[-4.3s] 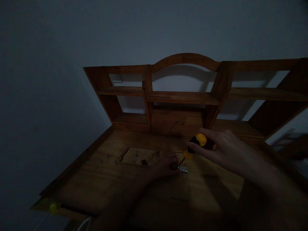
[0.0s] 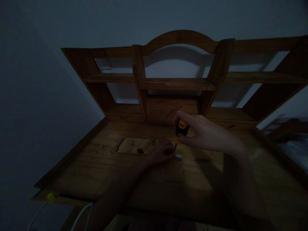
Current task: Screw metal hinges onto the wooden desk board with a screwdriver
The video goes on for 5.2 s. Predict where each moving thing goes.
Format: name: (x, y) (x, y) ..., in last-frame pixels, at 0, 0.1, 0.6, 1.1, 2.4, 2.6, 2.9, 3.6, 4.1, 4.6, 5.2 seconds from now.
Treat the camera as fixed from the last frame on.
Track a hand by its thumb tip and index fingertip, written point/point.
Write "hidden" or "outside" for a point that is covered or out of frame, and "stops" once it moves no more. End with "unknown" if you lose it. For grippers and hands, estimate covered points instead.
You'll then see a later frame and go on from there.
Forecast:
right hand: (181, 137)/(175, 128) (182, 135)/(176, 127) (176, 130)/(169, 119) (177, 130)/(166, 117) (174, 129)/(163, 119) (171, 128)/(164, 119) (176, 132)/(163, 115) (175, 130)/(162, 118) (175, 130)/(163, 112) (174, 129)/(163, 117) (178, 132)/(164, 115)

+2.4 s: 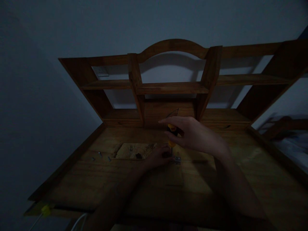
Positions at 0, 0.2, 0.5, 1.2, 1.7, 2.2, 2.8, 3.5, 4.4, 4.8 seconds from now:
right hand: (169, 133)/(159, 123) (166, 131)/(160, 123) (171, 135)/(158, 119) (171, 133)/(158, 123) (170, 133)/(158, 117) (170, 133)/(159, 121) (174, 135)/(160, 119) (175, 135)/(160, 124) (173, 134)/(162, 125) (173, 134)/(161, 123)

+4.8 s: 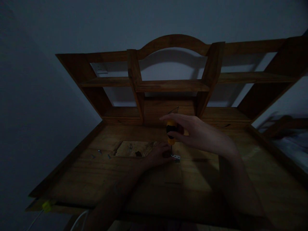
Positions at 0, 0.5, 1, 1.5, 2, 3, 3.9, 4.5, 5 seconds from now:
right hand: (173, 132)/(160, 121) (172, 133)/(161, 124) (176, 133)/(159, 124) (166, 135)/(167, 129) (169, 138)/(162, 133) (168, 131)/(167, 127) (166, 132)/(164, 123) (175, 135)/(169, 130) (175, 133)/(165, 123)

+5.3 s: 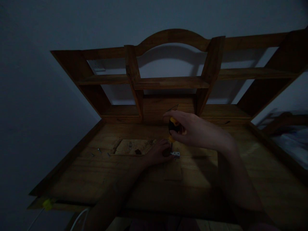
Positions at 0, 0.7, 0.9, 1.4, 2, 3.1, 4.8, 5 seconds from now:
right hand: (171, 133)/(163, 118) (168, 128)/(168, 124) (170, 129)/(167, 122) (171, 131)/(167, 123) (170, 132)/(165, 125) (169, 131)/(165, 128) (177, 128)/(165, 120) (174, 129)/(166, 122)

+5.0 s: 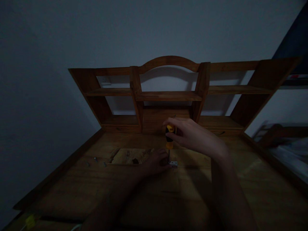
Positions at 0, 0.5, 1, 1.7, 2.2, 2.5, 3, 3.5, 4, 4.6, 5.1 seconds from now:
right hand: (171, 134)/(163, 128) (166, 136)/(165, 133) (170, 137)/(168, 133) (171, 138)/(165, 133) (169, 137)/(166, 133) (169, 139)/(163, 133) (169, 140)/(164, 134) (170, 139)/(163, 133) (168, 136)/(166, 129) (167, 139)/(162, 131) (170, 137)/(165, 133)

